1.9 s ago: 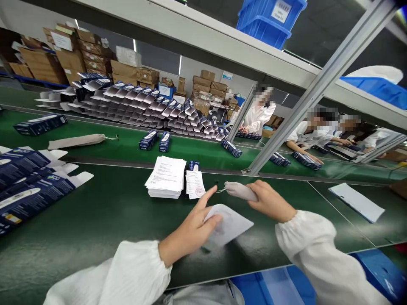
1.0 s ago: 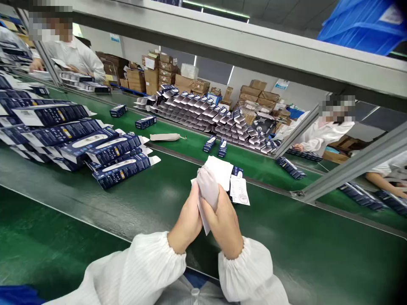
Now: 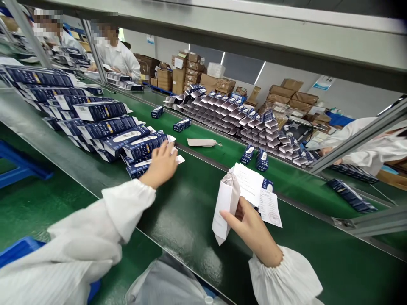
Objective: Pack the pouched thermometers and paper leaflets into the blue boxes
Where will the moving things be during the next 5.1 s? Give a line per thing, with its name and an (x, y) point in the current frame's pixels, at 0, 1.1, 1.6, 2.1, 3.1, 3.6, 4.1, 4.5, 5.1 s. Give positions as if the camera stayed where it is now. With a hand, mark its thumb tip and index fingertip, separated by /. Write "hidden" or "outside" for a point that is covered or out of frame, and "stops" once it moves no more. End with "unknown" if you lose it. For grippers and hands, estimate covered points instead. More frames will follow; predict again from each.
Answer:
grey drawstring thermometer pouch: (231, 197) (317, 175) (271, 199) (257, 207) hidden hidden hidden hidden hidden
white paper leaflets: (223, 212) (292, 181) (258, 198) hidden hidden hidden hidden hidden hidden
blue thermometer box: (145, 147) (250, 208) (246, 210) (255, 218) (274, 216) (278, 217) (310, 188) (343, 184) (343, 184)
white instruction manual: hidden hidden hidden hidden hidden hidden (253, 180) (256, 178) (288, 244)
left hand: (184, 166)/(188, 160) (261, 218)/(257, 193) (265, 217)/(262, 193) unknown
right hand: (222, 211)/(224, 197) (282, 191)/(294, 180) (277, 199)/(274, 193) (270, 205)/(259, 191) (273, 225)/(273, 209) (271, 230)/(270, 219) (323, 185)/(321, 189) (278, 220)/(276, 210) (283, 203)/(282, 208)

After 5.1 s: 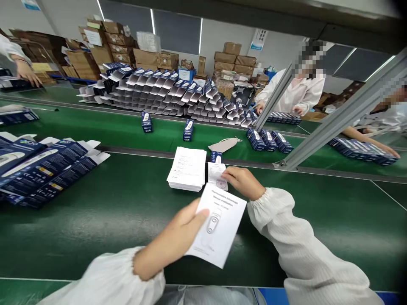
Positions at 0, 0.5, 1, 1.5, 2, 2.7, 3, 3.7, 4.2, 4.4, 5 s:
grey drawstring thermometer pouch: (224, 145) (224, 145) (227, 142) (262, 195) (282, 211) (210, 209) (170, 208) (131, 189) (159, 168) (174, 177) (200, 172)
white instruction manual: (216, 225) (235, 228) (231, 227) (237, 241) (277, 240) (192, 219) (177, 243) (124, 214) (149, 198) (168, 199) (182, 190)
red-stamped certificate slip: (218, 175) (238, 219) (231, 221) (241, 236) (281, 241) (190, 220) hidden hidden hidden hidden hidden
blue thermometer box: (45, 167) (45, 167) (45, 167) (45, 167) (45, 167) (45, 167) (45, 167) (45, 167) (124, 182) (155, 218) (182, 209)
left hand: (209, 209)/(216, 202) (233, 206)/(236, 206) (231, 216)/(236, 215) (239, 218)/(244, 219) (270, 232)/(271, 239) (188, 196)/(198, 184) (181, 206)/(181, 179) (82, 170)/(101, 163) (109, 206)/(92, 184) (143, 218)/(136, 207) (191, 209)/(179, 183)
right hand: (225, 175)/(225, 180) (232, 204)/(235, 214) (225, 138)/(228, 140) (272, 207)/(266, 191) (302, 221)/(282, 204) (207, 213)/(209, 186) (181, 218)/(186, 186) (122, 212)/(135, 202) (143, 197)/(159, 179) (165, 202)/(176, 181) (181, 201)/(188, 174)

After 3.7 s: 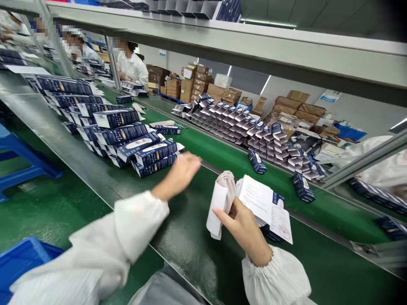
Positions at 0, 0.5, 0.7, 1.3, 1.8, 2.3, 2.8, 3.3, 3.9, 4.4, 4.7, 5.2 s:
grey drawstring thermometer pouch: (228, 193) (268, 190) (280, 203) (322, 212) (284, 230) hidden hidden hidden hidden hidden hidden hidden
white instruction manual: (217, 210) (247, 209) (263, 218) (293, 218) (264, 224) hidden hidden hidden hidden hidden hidden hidden
blue thermometer box: (157, 153) (209, 183) (237, 228) (271, 235) (256, 228) (271, 229) (280, 237) (278, 234) (293, 249) (355, 195) stops
white instruction manual: hidden hidden hidden hidden hidden hidden hidden hidden hidden (263, 192) (266, 192) (282, 203)
left hand: (197, 164)/(203, 163) (206, 198)/(200, 177) (242, 223)/(233, 211) (285, 239)/(280, 210) (277, 242)/(268, 207) (269, 227)/(267, 208) (268, 239)/(276, 236) (266, 239)/(272, 238) (273, 252)/(264, 205) (276, 225)/(275, 211) (272, 203)/(272, 204) (286, 198)/(282, 194)
right hand: (215, 208)/(220, 204) (245, 206)/(247, 195) (261, 219)/(264, 205) (291, 228)/(295, 206) (289, 225)/(274, 221) (276, 225)/(265, 212) (286, 259)/(279, 224) (281, 246)/(281, 236) (294, 255)/(287, 226) (329, 203)/(327, 205) (296, 226)/(295, 216) (285, 228)/(283, 230)

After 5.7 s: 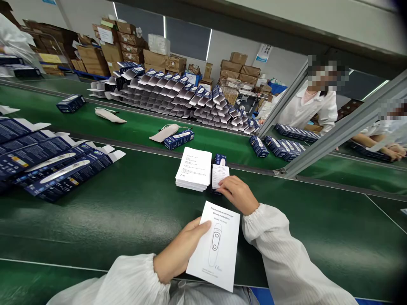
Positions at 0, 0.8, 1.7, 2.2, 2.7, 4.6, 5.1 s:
grey drawstring thermometer pouch: (165, 132) (165, 132) (165, 132) (165, 132) (165, 132) (216, 142) (176, 134)
grey drawstring thermometer pouch: (109, 115) (109, 115) (109, 115) (109, 115) (109, 115) (109, 115) (163, 117)
left hand: (215, 220)/(217, 218) (214, 220)/(221, 224) stops
right hand: (219, 188)/(220, 191) (222, 196)/(221, 193) (223, 195)/(220, 190) (222, 194)/(220, 190) (223, 194)/(219, 191) (219, 146)/(222, 145) (183, 139)/(184, 138)

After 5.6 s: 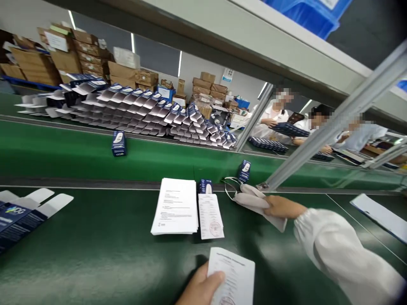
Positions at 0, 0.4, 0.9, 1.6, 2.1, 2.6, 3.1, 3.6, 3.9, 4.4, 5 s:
white instruction manual: (233, 281) outside outside outside (121, 304) outside (147, 265) (226, 228) (222, 228) (172, 302) hidden
red-stamped certificate slip: (230, 283) outside outside outside hidden hidden hidden hidden hidden hidden hidden
grey drawstring thermometer pouch: (256, 205) (274, 241) outside outside outside outside (134, 283) (265, 207) (264, 211) outside outside
grey drawstring thermometer pouch: (256, 193) (279, 225) stops
blue thermometer box: (16, 225) (16, 225) (16, 225) (16, 225) (16, 225) (3, 247) (150, 239) (180, 231) (180, 247) (182, 246) (190, 261)
left hand: (224, 268)/(227, 264) (241, 280)/(241, 276) outside/(292, 293) (121, 298)/(147, 259) outside/(97, 271) (2, 272)/(31, 237) outside/(76, 289) (174, 295)/(164, 265) (181, 304)/(172, 254) (190, 286)/(180, 247) (166, 287)/(167, 237)
right hand: (264, 207)/(260, 204) (275, 246)/(264, 224) (320, 274)/(296, 249) outside/(158, 265) outside/(133, 266) outside/(99, 290) (143, 289)/(158, 243) (236, 237)/(229, 199) (231, 240)/(227, 202) (197, 288)/(196, 240) (201, 255)/(184, 234)

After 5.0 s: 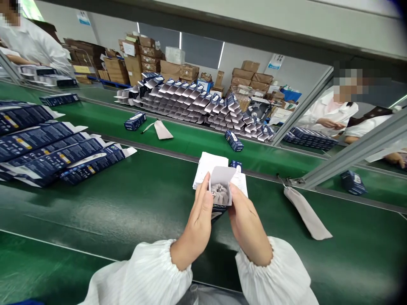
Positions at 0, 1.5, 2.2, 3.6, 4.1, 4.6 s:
blue thermometer box: (219, 204) (238, 204) (273, 142) stops
white instruction manual: hidden (216, 170) (218, 166) (245, 230) (245, 213) (254, 250)
red-stamped certificate slip: (241, 182) (241, 182) (241, 182) (243, 230) (245, 219) (251, 248)
grey drawstring thermometer pouch: (163, 130) (163, 130) (163, 130) (163, 130) (224, 143) (295, 199)
left hand: (210, 194)/(210, 175) (213, 194)/(205, 166) (223, 179)/(228, 176) (244, 212)/(248, 211) (241, 215)/(248, 214) (255, 223)/(260, 228)
right hand: (232, 187)/(221, 177) (251, 195)/(246, 177) (251, 173)/(249, 169) (237, 154)/(236, 162) (232, 152)/(234, 150) (286, 226)/(285, 208)

